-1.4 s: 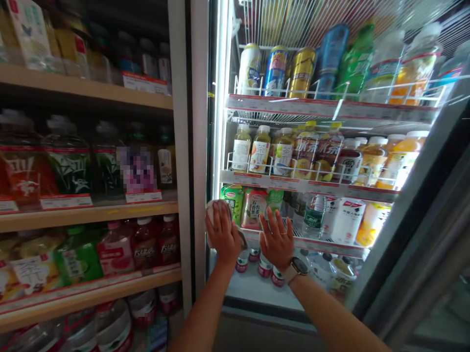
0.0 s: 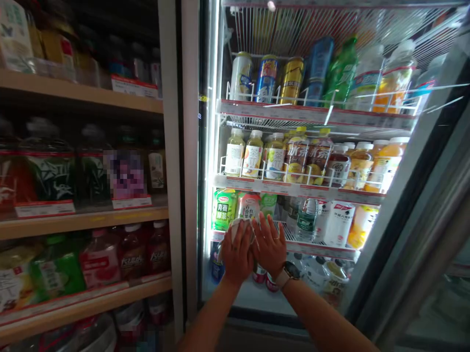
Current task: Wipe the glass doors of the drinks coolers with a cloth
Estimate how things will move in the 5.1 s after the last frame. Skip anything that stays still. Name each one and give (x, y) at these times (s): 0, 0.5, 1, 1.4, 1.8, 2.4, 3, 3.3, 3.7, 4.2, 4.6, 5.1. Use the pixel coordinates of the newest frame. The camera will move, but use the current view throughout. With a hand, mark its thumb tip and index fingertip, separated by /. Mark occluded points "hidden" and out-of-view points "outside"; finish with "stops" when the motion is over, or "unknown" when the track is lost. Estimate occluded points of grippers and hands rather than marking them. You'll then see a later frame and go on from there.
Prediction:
light beige cleaning cloth: (238, 238) (212, 223) (206, 221) (237, 235) (225, 233) (231, 232) (236, 236) (208, 223) (237, 238) (231, 233) (218, 231) (240, 236)
left hand: (247, 244)/(246, 227) (224, 225)/(213, 210) (218, 224)/(208, 209) (249, 244)/(250, 230) (235, 237)/(236, 222) (237, 236)/(238, 222) (244, 243)/(250, 230) (218, 227)/(211, 212) (249, 246)/(253, 234) (242, 240)/(242, 227) (226, 237)/(228, 224) (251, 246)/(257, 232)

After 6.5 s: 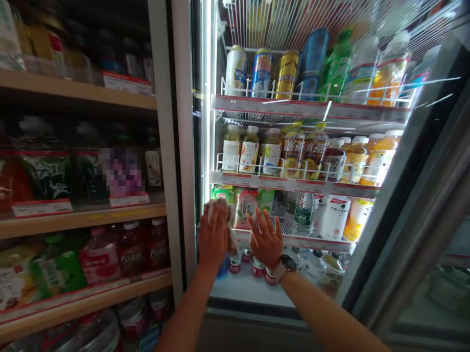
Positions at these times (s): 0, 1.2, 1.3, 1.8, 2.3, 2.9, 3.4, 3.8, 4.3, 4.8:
light beige cleaning cloth: (219, 219) (232, 237) (229, 230) (217, 228) (215, 218) (219, 221) (205, 217) (227, 222) (232, 229) (216, 226)
left hand: (225, 225)/(223, 208) (245, 244)/(248, 230) (236, 237)/(240, 224) (228, 233)/(226, 219) (226, 224)/(222, 209) (231, 227)/(227, 213) (213, 222)/(205, 208) (237, 229)/(238, 214) (240, 237)/(241, 223) (225, 233)/(222, 218)
right hand: (252, 234)/(247, 216) (252, 233)/(247, 216) (253, 234)/(246, 216) (247, 241)/(244, 225) (248, 241)/(244, 226) (249, 240)/(249, 224) stops

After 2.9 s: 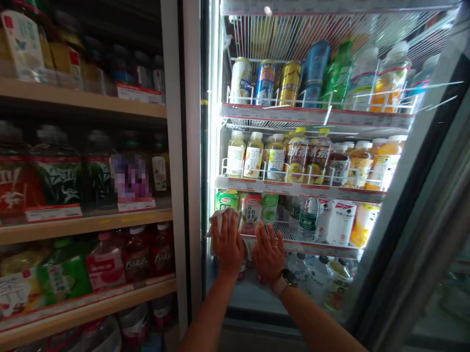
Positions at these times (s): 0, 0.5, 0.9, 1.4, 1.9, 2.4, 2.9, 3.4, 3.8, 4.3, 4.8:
light beige cleaning cloth: (225, 226) (211, 222) (233, 227) (238, 234) (223, 231) (213, 225) (238, 238) (233, 238) (214, 226) (241, 240) (229, 235)
left hand: (237, 232)/(234, 218) (220, 227)/(212, 212) (243, 234)/(244, 219) (247, 242)/(248, 228) (231, 238)/(229, 223) (219, 231)/(216, 215) (243, 246)/(251, 234) (244, 247)/(242, 232) (222, 233)/(219, 216) (251, 249)/(253, 234) (238, 240)/(234, 224)

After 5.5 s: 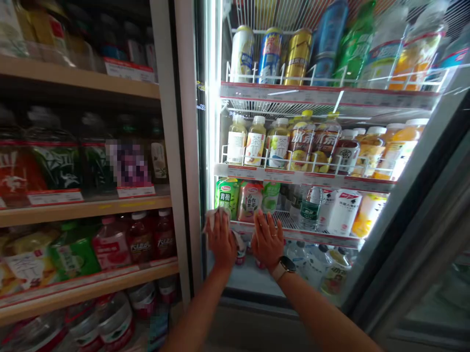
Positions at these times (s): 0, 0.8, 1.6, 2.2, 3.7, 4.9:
light beige cleaning cloth: (219, 225) (226, 220) (234, 228) (236, 228) (324, 348) outside
left hand: (229, 231)/(224, 217) (236, 226)/(235, 212) (239, 233)/(248, 223) (242, 235)/(242, 218) (326, 340)/(309, 318) (313, 341)/(311, 339)
right hand: (256, 233)/(256, 216) (256, 234)/(256, 217) (256, 234)/(255, 217) (257, 236)/(254, 217) (328, 320)/(320, 310) outside

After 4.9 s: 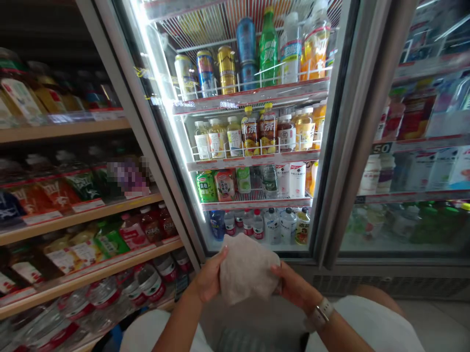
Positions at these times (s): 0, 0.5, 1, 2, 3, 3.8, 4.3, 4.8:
light beige cleaning cloth: (247, 268) (256, 282) (243, 269) (277, 257) (278, 188) (272, 203) (281, 188) (274, 197)
left hand: (232, 250)/(243, 255) (219, 289)/(223, 301) (211, 275)/(214, 281) (229, 246)/(229, 248) (249, 194)/(245, 181) (250, 195)/(246, 181) (252, 205)/(248, 192) (235, 209)/(228, 198)
right hand: (271, 262)/(258, 262) (283, 250)/(279, 263) (274, 263)/(278, 262) (287, 248)/(276, 250) (262, 197)/(262, 184) (268, 210)/(257, 203) (270, 197)/(270, 183) (273, 207)/(264, 197)

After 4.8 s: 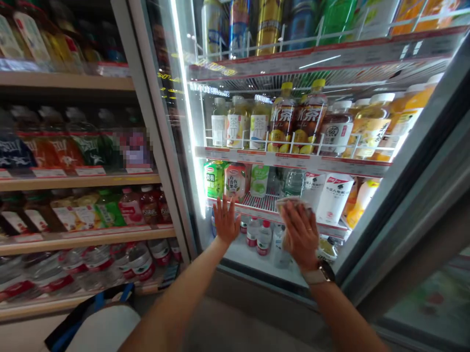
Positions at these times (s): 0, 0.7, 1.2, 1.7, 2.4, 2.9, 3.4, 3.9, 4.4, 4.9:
light beige cleaning cloth: (295, 215) (265, 225) (245, 231) (242, 219) (268, 220) (295, 209) (277, 209) (251, 228) (247, 232) (256, 218)
left hand: (238, 215)/(232, 200) (238, 219)/(233, 203) (214, 212)/(205, 197) (216, 212)/(205, 198) (243, 219)/(236, 202) (247, 220)/(241, 203) (220, 208)/(212, 193) stops
right hand: (290, 228)/(281, 212) (261, 230)/(245, 217) (242, 238)/(223, 227) (237, 228)/(221, 216) (260, 227)/(252, 213) (281, 218)/(280, 200) (272, 221)/(264, 205) (248, 235)/(233, 224) (245, 236)/(229, 228) (248, 224)/(236, 213)

